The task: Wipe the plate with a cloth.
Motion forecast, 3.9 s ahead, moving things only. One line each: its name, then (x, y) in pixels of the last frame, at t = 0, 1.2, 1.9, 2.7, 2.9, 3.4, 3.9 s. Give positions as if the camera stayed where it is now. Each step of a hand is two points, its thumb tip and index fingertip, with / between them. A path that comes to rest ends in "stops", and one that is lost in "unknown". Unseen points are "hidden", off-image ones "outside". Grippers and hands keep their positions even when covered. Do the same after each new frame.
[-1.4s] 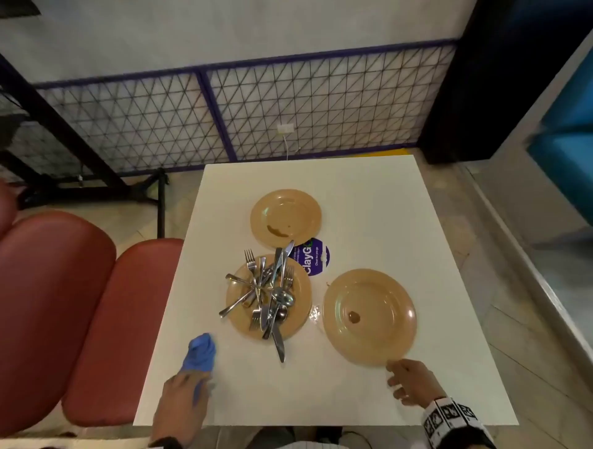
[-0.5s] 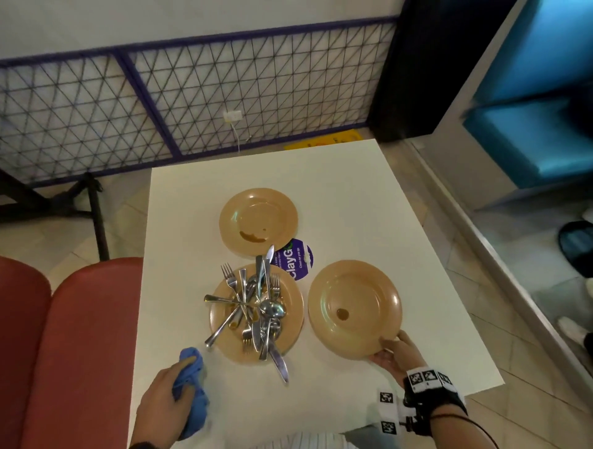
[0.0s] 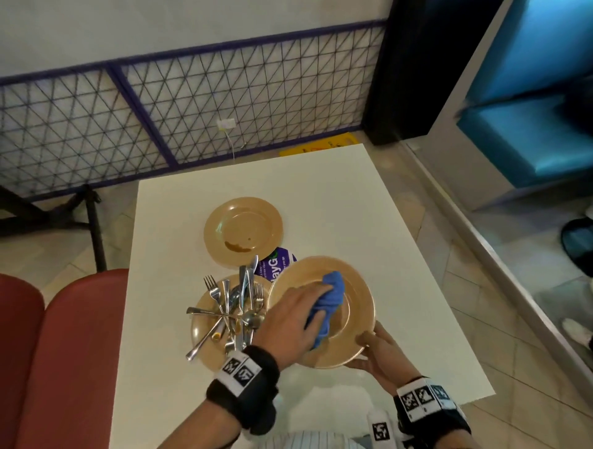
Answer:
blue cloth: (326, 304) (305, 283) (288, 255) (346, 276) (282, 261) (297, 272) (328, 271)
large tan plate: (321, 312) (325, 292) (308, 292) (311, 261) (316, 282) (322, 269) (320, 259)
left hand: (323, 307)/(328, 280) (287, 319)/(301, 286) (274, 292)/(280, 242) (332, 313)/(342, 272) (275, 291)/(274, 249) (276, 301)/(293, 257) (295, 314)/(322, 258)
right hand: (357, 338)/(350, 320) (374, 306)/(360, 276) (358, 307)/(337, 276) (362, 278)/(346, 252) (364, 290)/(348, 267) (372, 281)/(355, 257) (373, 271)/(357, 246)

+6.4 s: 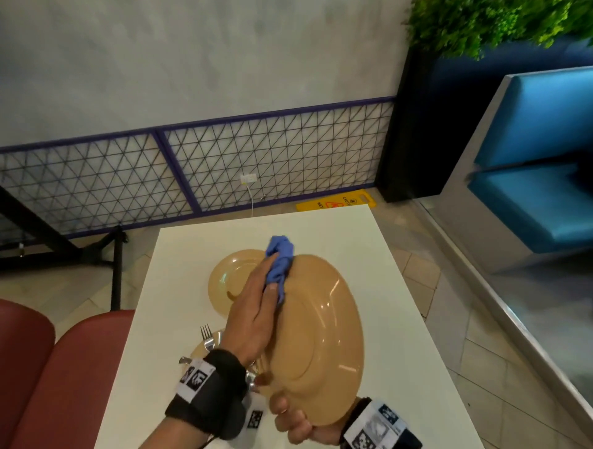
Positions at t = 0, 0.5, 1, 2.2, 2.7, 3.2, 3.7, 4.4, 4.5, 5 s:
blue cloth: hidden hidden (305, 357) (236, 368) (197, 361) (187, 340) (253, 275) (282, 292) (303, 303) (283, 275)
large tan plate: hidden hidden (330, 341) (350, 384) stops
smaller tan plate: (245, 282) (245, 282) (245, 282) (245, 282) (245, 282) (242, 267) (252, 282) (272, 329) (283, 319) (273, 330)

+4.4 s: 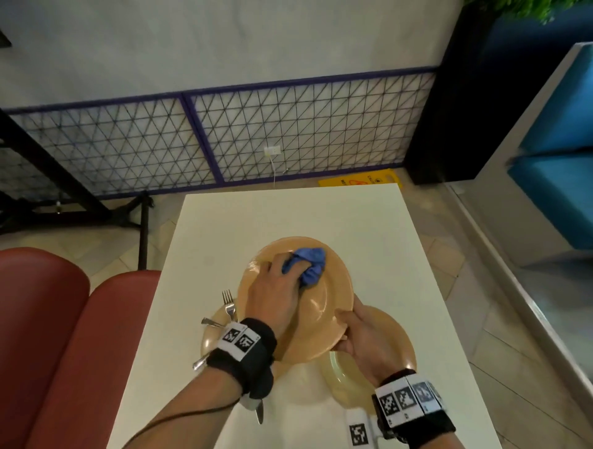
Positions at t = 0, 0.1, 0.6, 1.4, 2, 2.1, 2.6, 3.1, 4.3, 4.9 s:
blue cloth: (307, 265) (329, 277) (310, 247) (323, 298) (301, 279) (297, 248) (301, 247) (260, 256) (339, 251) (314, 304)
smaller tan plate: (296, 299) (307, 290) (297, 301) (330, 279) (325, 288) (313, 289) (315, 296) (320, 292) hidden hidden
left hand: (299, 278)/(306, 261) (328, 294)/(333, 277) (310, 267)/(309, 242) (315, 323)/(323, 295) (291, 314)/(303, 280) (295, 272)/(295, 238) (302, 270)/(301, 237) (260, 267)/(260, 240) (323, 268)/(346, 242) (314, 292)/(315, 273)
right hand: (335, 313)/(327, 288) (344, 307)/(334, 282) (341, 309)/(329, 287) (377, 284)/(363, 266) (373, 290)/(355, 278) (359, 292)/(343, 278) (363, 294)/(346, 283) (364, 297)/(352, 289) unknown

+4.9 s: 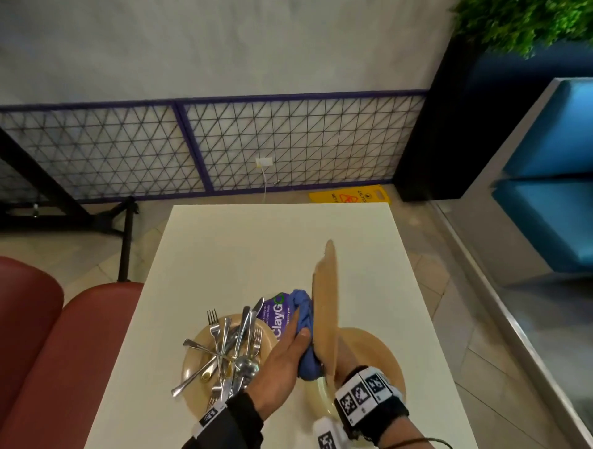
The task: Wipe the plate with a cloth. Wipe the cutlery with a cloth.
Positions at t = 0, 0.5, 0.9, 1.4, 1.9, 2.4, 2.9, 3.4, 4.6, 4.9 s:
blue cloth: (304, 333) (256, 302) (224, 305) (195, 338) (164, 376) (147, 378) (177, 368) (202, 330) (220, 345) (212, 356)
smaller tan plate: hidden (337, 294) (340, 285) (344, 276) stops
metal spoon: (222, 356) (222, 356) (222, 356) (222, 356) (222, 356) (222, 356) (218, 341) (213, 350) (235, 315) (243, 312)
left hand: (305, 321)/(306, 299) (252, 304)/(256, 282) (226, 309)/(223, 286) (198, 344)/(195, 319) (166, 380)/(163, 354) (148, 385)/(145, 355) (174, 367)/(182, 348) (199, 323)/(206, 313) (225, 343)/(228, 327) (223, 368)/(222, 333)

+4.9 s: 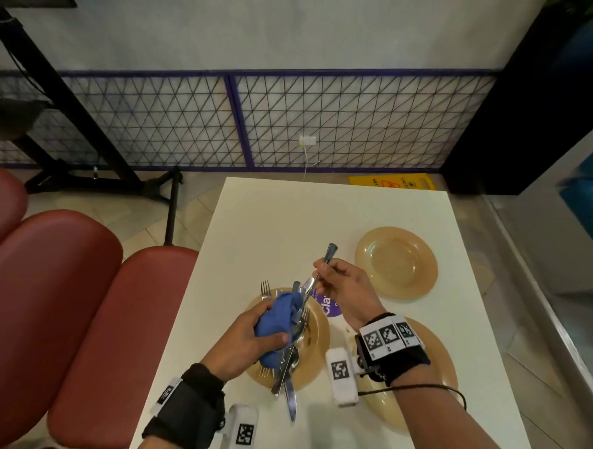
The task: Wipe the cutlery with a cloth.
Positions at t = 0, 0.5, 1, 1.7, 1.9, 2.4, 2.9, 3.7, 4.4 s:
blue cloth: (279, 324) (281, 331) (293, 337) (295, 347) (297, 350) (257, 341) (207, 328) (208, 331) (241, 294)
metal spoon: (309, 286) (309, 294) (316, 304) (320, 311) (325, 303) (303, 285) (289, 252) (280, 256) (280, 256)
metal fork: (268, 314) (268, 314) (268, 314) (268, 314) (268, 314) (268, 314) (268, 314) (268, 314) (256, 300)
left hand: (291, 336)/(288, 303) (297, 332)/(291, 311) (306, 337)/(303, 314) (312, 333)/(312, 332) (315, 345)/(313, 336) (275, 335)/(276, 328) (219, 319)/(213, 326) (217, 325)/(217, 322) (245, 293)/(244, 274)
right hand: (318, 265)/(315, 270) (316, 276)/(314, 281) (323, 284)/(321, 291) (328, 288)/(323, 293) (331, 276)/(329, 285) (316, 262)/(311, 264) (304, 243)/(304, 244) (271, 279)/(266, 271) (257, 262)/(253, 262)

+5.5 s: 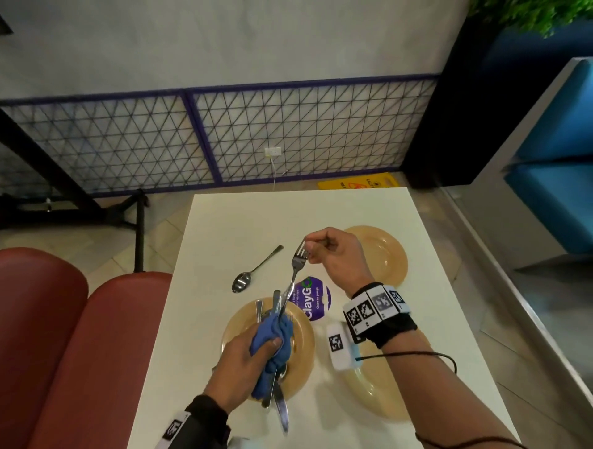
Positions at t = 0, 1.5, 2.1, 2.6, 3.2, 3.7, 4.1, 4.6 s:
blue cloth: (272, 347) (242, 303) (213, 306) (255, 330) (227, 336) (194, 343) (199, 343) (196, 364)
metal fork: (289, 289) (260, 326) (259, 332) (250, 336) (254, 285) (265, 274) stops
left hand: (277, 338)/(280, 326) (242, 286)/(245, 286) (199, 286)/(211, 286) (258, 314)/(260, 322) (230, 326)/(234, 325) (199, 338)/(199, 339) (203, 338)/(206, 335) (200, 358)/(203, 357)
right hand: (309, 244)/(306, 242) (265, 336)/(264, 355) (263, 337)/(261, 357) (264, 290)/(259, 291) (267, 257)/(266, 265) (281, 255)/(282, 258) (282, 260)/(286, 254) (268, 324)/(253, 327)

